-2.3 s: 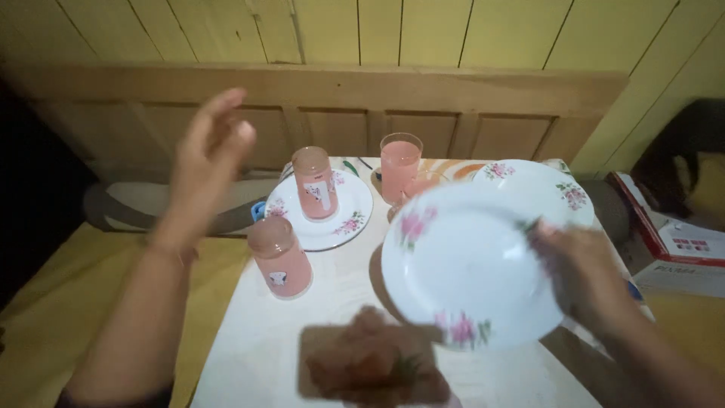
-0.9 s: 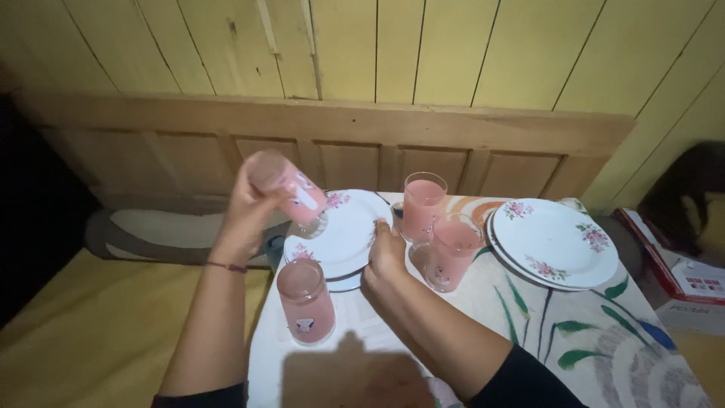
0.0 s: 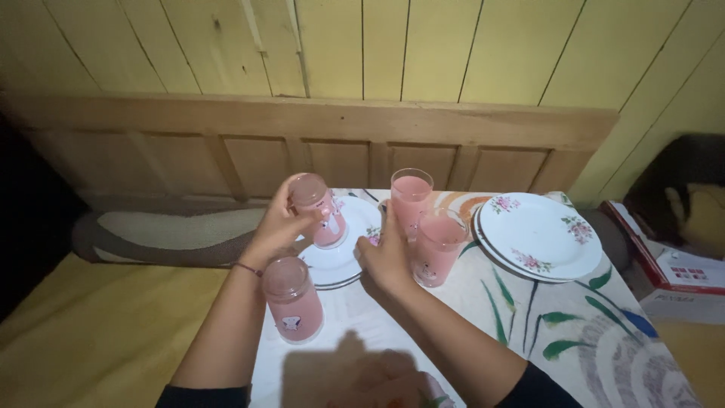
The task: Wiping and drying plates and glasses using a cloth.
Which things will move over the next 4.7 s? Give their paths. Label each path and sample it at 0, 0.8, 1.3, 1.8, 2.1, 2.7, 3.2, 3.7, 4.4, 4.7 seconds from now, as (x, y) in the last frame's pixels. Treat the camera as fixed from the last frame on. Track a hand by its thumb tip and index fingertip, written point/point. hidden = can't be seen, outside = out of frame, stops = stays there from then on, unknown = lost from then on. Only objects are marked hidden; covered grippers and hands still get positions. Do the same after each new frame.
white plate with pink roses: (539, 235) (539, 235) (539, 235) (559, 236) (570, 232) (586, 247) (471, 272) (484, 330) (475, 361) (484, 362)
pale pink cloth: (379, 383) (379, 383) hidden hidden hidden hidden hidden hidden (448, 329) (438, 358)
left hand: (325, 213)/(311, 178) (269, 159)/(241, 122) (531, 293)/(528, 268) (524, 240)/(491, 217) (526, 246)/(503, 224) (552, 243)/(529, 214) (373, 242)/(398, 222) (413, 290)/(429, 274) (416, 294)/(451, 307) (424, 296)/(460, 314)
right hand: (363, 239)/(390, 200) (381, 233)/(394, 180) (623, 234)/(653, 208) (597, 252)/(616, 238) (613, 246)/(629, 227) (667, 221)/(617, 206) (561, 340)/(522, 306) outside (495, 370)/(464, 321) (466, 404)/(441, 345)

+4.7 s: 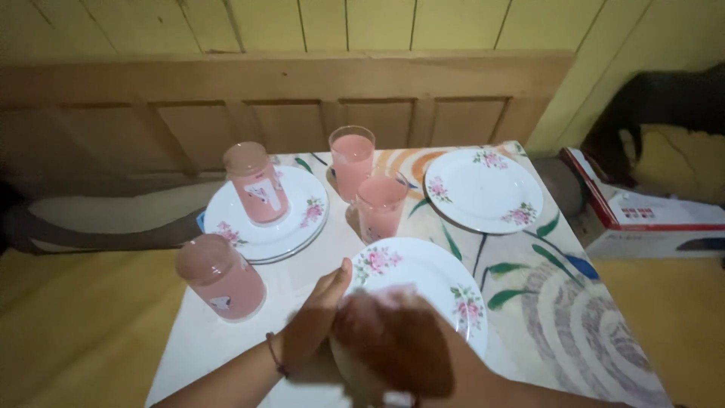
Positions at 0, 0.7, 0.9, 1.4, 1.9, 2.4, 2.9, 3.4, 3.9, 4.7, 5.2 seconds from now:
pale pink cloth: (383, 317) (414, 259) (350, 391) (418, 255) (404, 259) (357, 342) (405, 286) (419, 307) (408, 315) (412, 307) (371, 346)
right hand: (381, 364)/(353, 309) (405, 312)/(407, 258) (372, 349)/(367, 303) (424, 297)/(413, 248) (418, 298)/(398, 253) (390, 405)/(346, 366) (404, 338)/(393, 296) (416, 322)/(404, 257) (400, 343)/(379, 291) (404, 327)/(390, 278) (372, 395)/(350, 344)

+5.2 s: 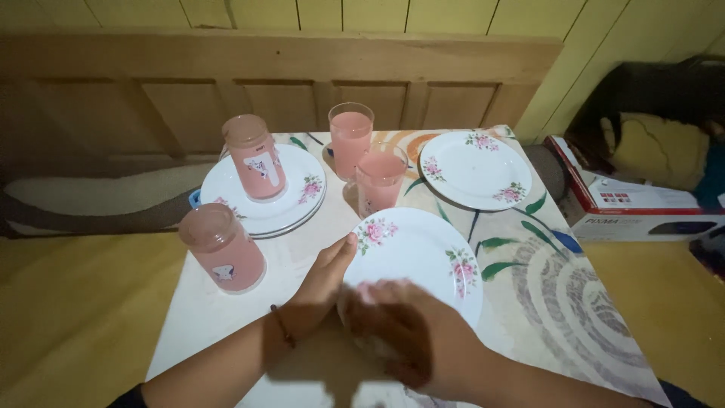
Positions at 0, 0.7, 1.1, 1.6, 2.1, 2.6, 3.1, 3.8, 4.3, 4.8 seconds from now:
pale pink cloth: (376, 312) (394, 287) (413, 251) (368, 331) (428, 243) (395, 277) (380, 317) (386, 303) (431, 244) (429, 243)
right hand: (379, 356)/(358, 308) (388, 327)/(374, 304) (417, 281)/(398, 239) (389, 375)/(349, 347) (430, 269)/(414, 232) (399, 279)/(393, 289) (383, 328)/(361, 310) (409, 338)/(376, 290) (426, 268)/(407, 229) (429, 280)/(417, 235)

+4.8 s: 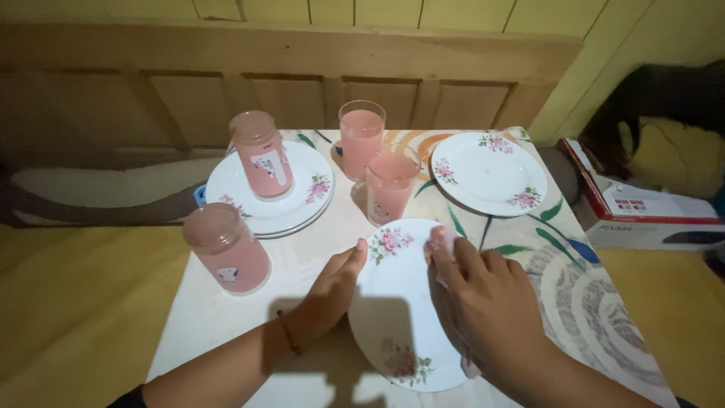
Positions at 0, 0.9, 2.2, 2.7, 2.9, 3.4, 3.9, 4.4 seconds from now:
pale pink cloth: (444, 252) (429, 244) (391, 327) (445, 253) (465, 309) (401, 259) (450, 329) (402, 260)
right hand: (443, 290)/(432, 242) (420, 243)/(426, 214) (405, 363)/(378, 310) (457, 290)/(437, 247) (464, 344)/(458, 303) (405, 296)/(399, 270) (456, 367)/(449, 325) (405, 290)/(393, 267)

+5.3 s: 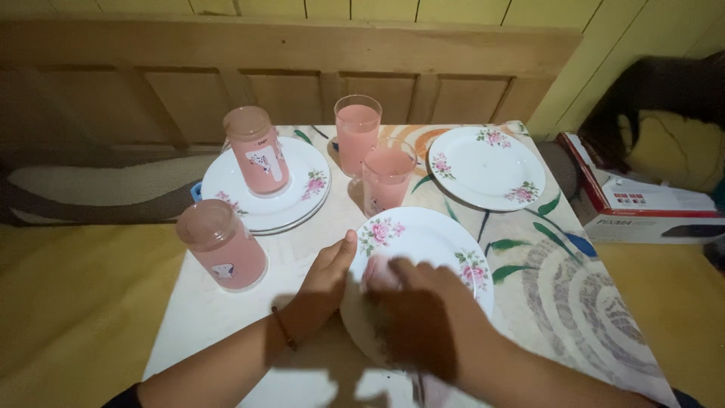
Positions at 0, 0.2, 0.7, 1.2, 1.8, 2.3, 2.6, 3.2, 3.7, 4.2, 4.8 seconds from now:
pale pink cloth: (385, 283) (417, 244) (410, 234) (444, 303) (412, 270) (387, 280) (426, 247) (402, 292) (432, 284) (428, 298) (425, 327)
right hand: (395, 320)/(374, 284) (423, 272)/(417, 232) (406, 257)/(407, 230) (436, 347)/(446, 327) (405, 274)/(390, 239) (410, 311)/(371, 286) (423, 256)/(417, 221) (406, 321)/(376, 311) (431, 329)/(421, 284) (433, 324)/(400, 319) (447, 371)/(426, 330)

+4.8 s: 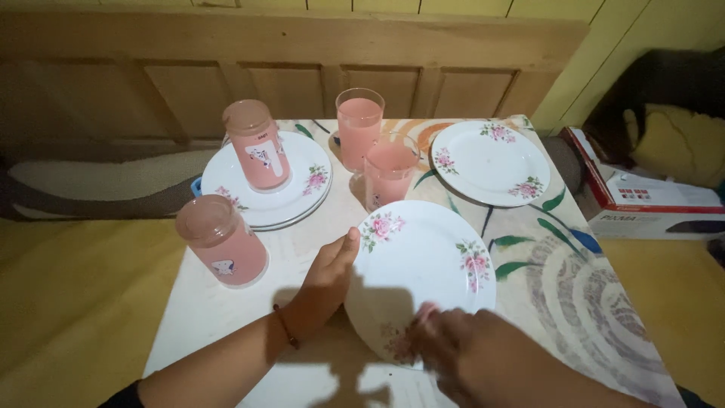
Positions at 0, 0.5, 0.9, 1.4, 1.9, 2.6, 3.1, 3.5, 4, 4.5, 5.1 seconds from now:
pale pink cloth: (426, 324) (495, 272) (465, 317) (476, 253) (450, 313) (423, 262) (438, 247) (388, 300) (436, 252) (395, 304) (407, 280)
right hand: (448, 367)/(427, 326) (495, 287)/(489, 260) (496, 308)/(483, 266) (478, 271)/(461, 240) (420, 368)/(380, 350) (415, 302)/(392, 270) (437, 264)/(420, 224) (399, 353)/(360, 312) (437, 268)/(414, 226) (395, 364)/(363, 336) (402, 327)/(385, 280)

